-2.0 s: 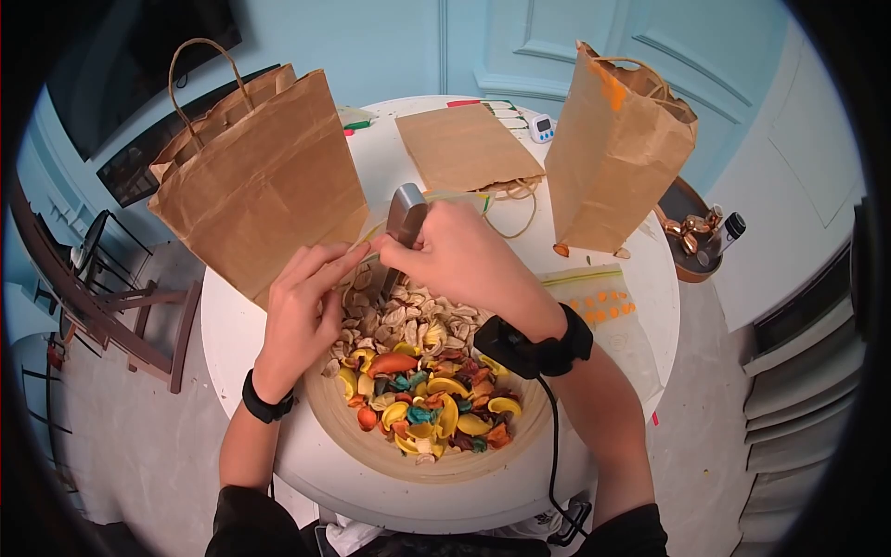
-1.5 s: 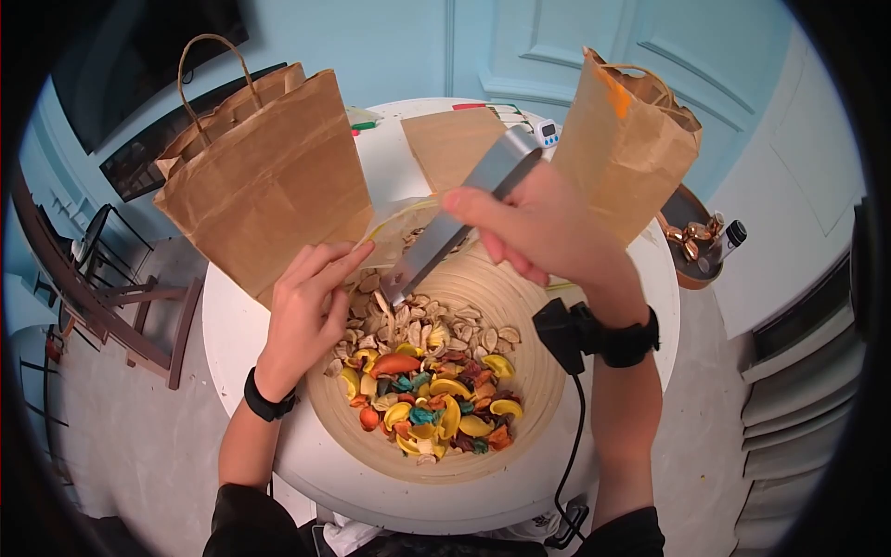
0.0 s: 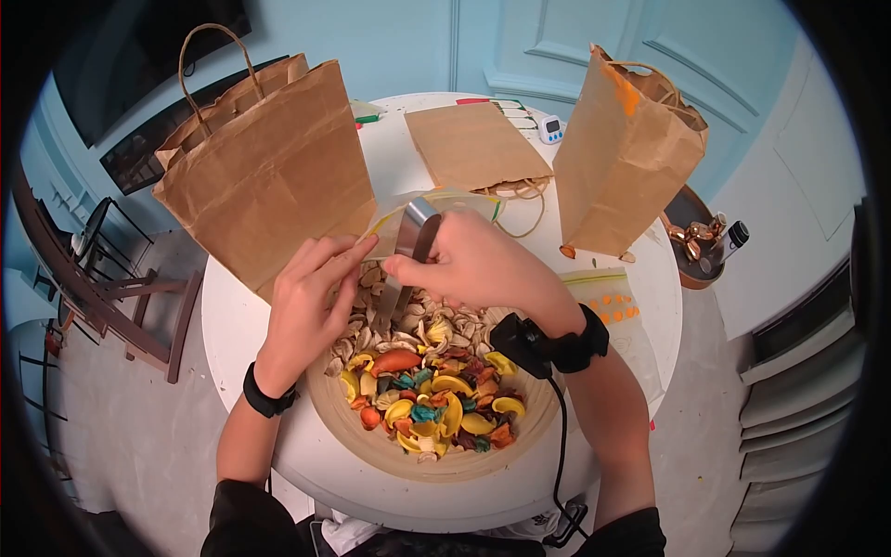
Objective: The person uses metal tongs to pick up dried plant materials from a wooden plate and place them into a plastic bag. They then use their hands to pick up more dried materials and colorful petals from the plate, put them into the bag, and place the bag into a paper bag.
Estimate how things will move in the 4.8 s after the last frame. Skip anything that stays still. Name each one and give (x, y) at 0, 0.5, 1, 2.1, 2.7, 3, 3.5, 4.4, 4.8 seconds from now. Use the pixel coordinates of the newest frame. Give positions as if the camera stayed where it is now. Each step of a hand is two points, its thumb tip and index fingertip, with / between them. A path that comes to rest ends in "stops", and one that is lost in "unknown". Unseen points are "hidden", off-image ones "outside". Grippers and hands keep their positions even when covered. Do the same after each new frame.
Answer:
metal tongs: (408, 258) (438, 238) (514, 182) (303, 288) (291, 284) (301, 287) (307, 288) (349, 252) (297, 320)
clear zip bag with yellow-green seal: hidden (408, 226) (423, 226) (445, 245) stops
right hand: (384, 267)/(434, 283) (421, 229)/(462, 262) (513, 160)/(549, 215) (353, 325)/(417, 291) (480, 321)/(513, 329) (512, 305)/(533, 323) (518, 290)/(528, 317) stops

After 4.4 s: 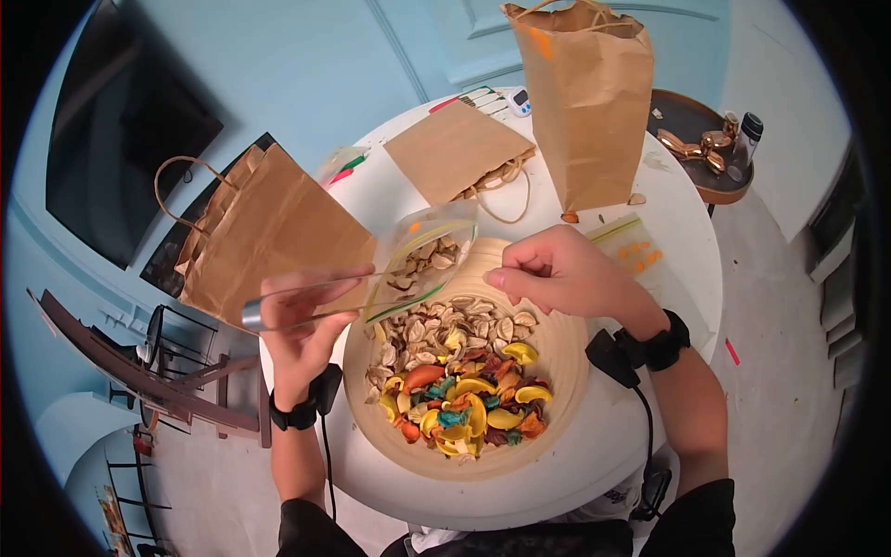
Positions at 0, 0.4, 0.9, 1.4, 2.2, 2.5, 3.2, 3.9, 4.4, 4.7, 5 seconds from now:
metal tongs: (327, 301) (309, 366) (329, 343) (298, 368) (332, 347) (342, 336) (302, 359) (333, 359) (321, 359) (324, 349) (318, 342)
left hand: (346, 315)/(307, 279) (333, 386)/(291, 341) (351, 360)/(318, 334) (334, 370)/(283, 346) (360, 367)/(326, 336) (359, 353)/(333, 330) (336, 355)/(290, 331) (358, 381)/(324, 336) (354, 381)/(323, 338) (361, 368)/(329, 324) (356, 358)/(323, 318)
right hand: (493, 282)/(519, 303) (492, 283)/(518, 304) (490, 286)/(521, 307) (491, 287)/(521, 304) (491, 288)/(527, 306) (490, 291)/(526, 306) (489, 292)/(525, 307) (488, 292)/(527, 307) (492, 293)/(509, 296) (495, 304)/(474, 277) (498, 298)/(470, 252)

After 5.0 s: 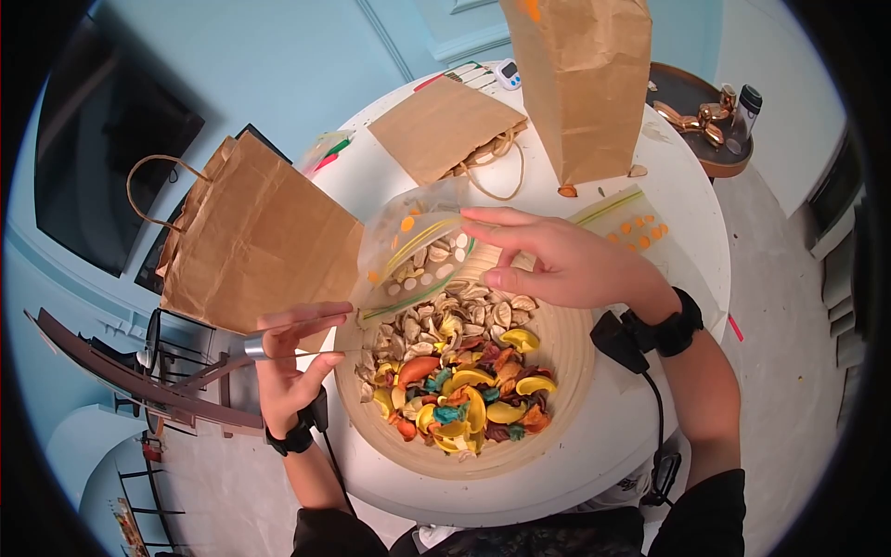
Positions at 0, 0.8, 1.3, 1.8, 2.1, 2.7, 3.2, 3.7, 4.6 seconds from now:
metal tongs: (302, 340) (300, 332) (266, 336) (304, 302) (309, 303) (278, 330) (272, 322) (314, 320) (316, 310)
left hand: (344, 355)/(305, 313) (330, 346)/(286, 306) (273, 358)/(232, 302) (319, 318)/(291, 290) (323, 315)/(298, 294) (257, 348)/(214, 305) (294, 345)/(239, 306) (341, 347)/(301, 306) (331, 326)/(302, 288)
right hand: (494, 282)/(461, 233) (492, 273)/(463, 228) (492, 265)/(473, 192) (487, 268)/(478, 195) (492, 271)/(472, 196) (494, 270)/(473, 195) (484, 275)/(477, 202) (491, 273)/(467, 197) (489, 278)/(466, 202)

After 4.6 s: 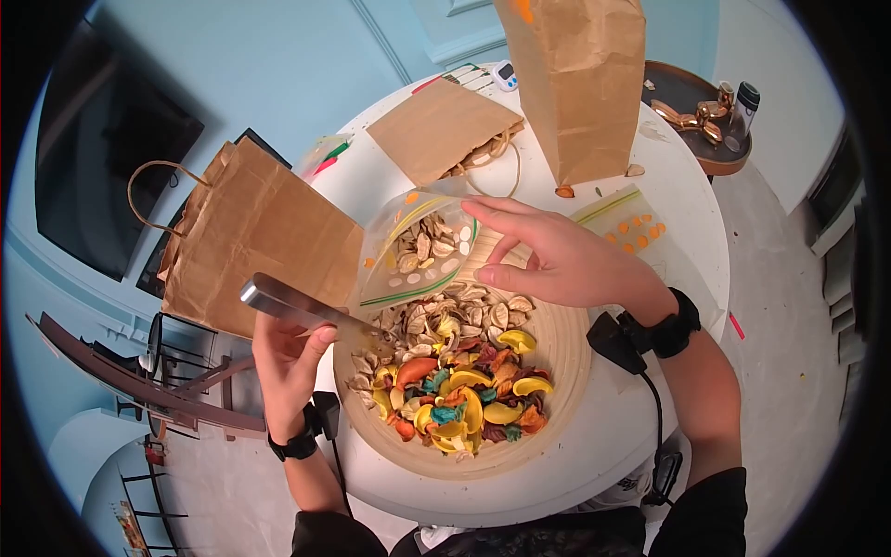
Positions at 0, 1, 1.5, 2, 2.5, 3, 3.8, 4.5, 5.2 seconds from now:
metal tongs: (315, 312) (288, 352) (305, 341) (306, 341) (301, 339) (321, 339) (300, 342) (324, 331) (322, 333)
left hand: (329, 328)/(300, 291) (299, 371)/(271, 324) (315, 364)/(292, 324) (315, 358)/(289, 328) (313, 363)/(290, 317) (332, 359)/(304, 328) (320, 359)/(289, 325) (342, 351)/(321, 307) (342, 354)/(317, 316)
right hand: (485, 279)/(461, 204) (489, 282)/(462, 205) (480, 286)/(469, 215) (477, 289)/(469, 220) (479, 290)/(471, 222) (482, 293)/(466, 223) stops

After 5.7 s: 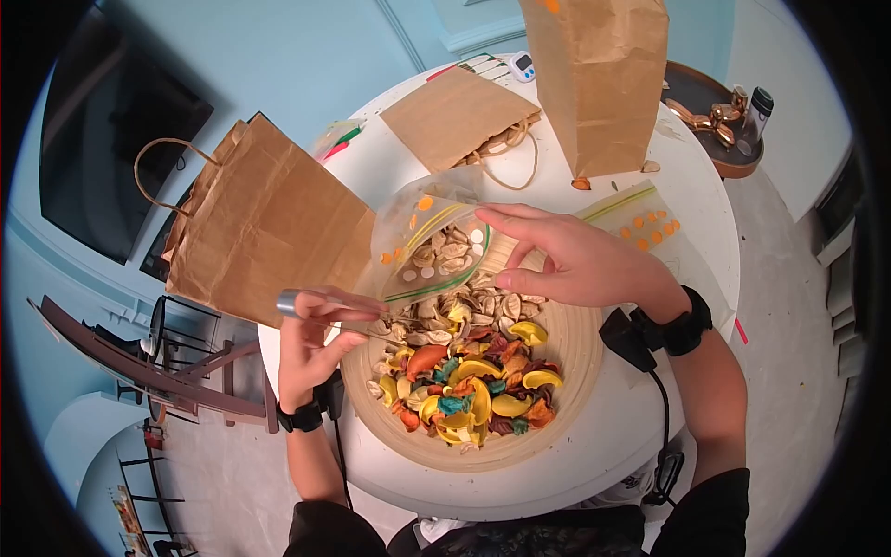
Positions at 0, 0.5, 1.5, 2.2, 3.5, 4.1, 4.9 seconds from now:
metal tongs: (340, 316) (341, 317) (320, 308) (360, 286) (324, 210) (279, 212) (394, 259)
clear zip bag with yellow-green seal: (432, 242) (431, 243) (433, 223) (378, 187) (393, 178) (385, 177) (392, 180)
left hand: (364, 338)/(338, 299) (364, 335)/(335, 299) (370, 320)/(313, 266) (383, 311)/(359, 275) (338, 228)/(304, 169) (322, 244)/(281, 173) (408, 294)/(407, 247)
right hand: (495, 284)/(486, 219) (501, 284)/(480, 216) (509, 259)/(479, 186) (411, 181)/(428, 140) (417, 183)/(430, 145) (420, 168)/(432, 138) (424, 174)/(432, 136)

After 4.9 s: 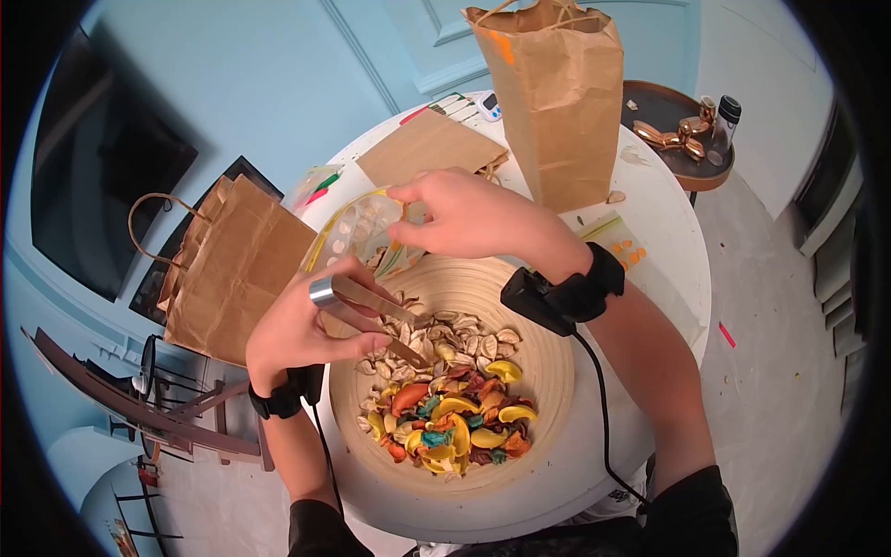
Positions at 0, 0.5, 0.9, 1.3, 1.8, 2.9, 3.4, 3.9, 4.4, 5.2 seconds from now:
metal tongs: (369, 313) (373, 314) (368, 295) (399, 289) (375, 282) (334, 320) (361, 304) (356, 296) (304, 290) (381, 298)
left hand: (383, 343)/(380, 301) (399, 344)/(377, 298) (385, 312)/(354, 282) (420, 300)/(376, 310) (395, 287)/(365, 292) (355, 340)/(322, 314) (381, 314)/(353, 307) (373, 310)/(354, 304) (318, 301)/(305, 283) (401, 326)/(371, 289)
right hand: (392, 233)/(400, 193) (391, 242)/(397, 202) (392, 244)/(399, 205) (395, 249)/(401, 210) (398, 248)/(398, 210) (402, 232)/(400, 203) (405, 233)/(398, 207) (404, 238)/(407, 216) (406, 236)/(403, 210) (408, 240)/(408, 217)

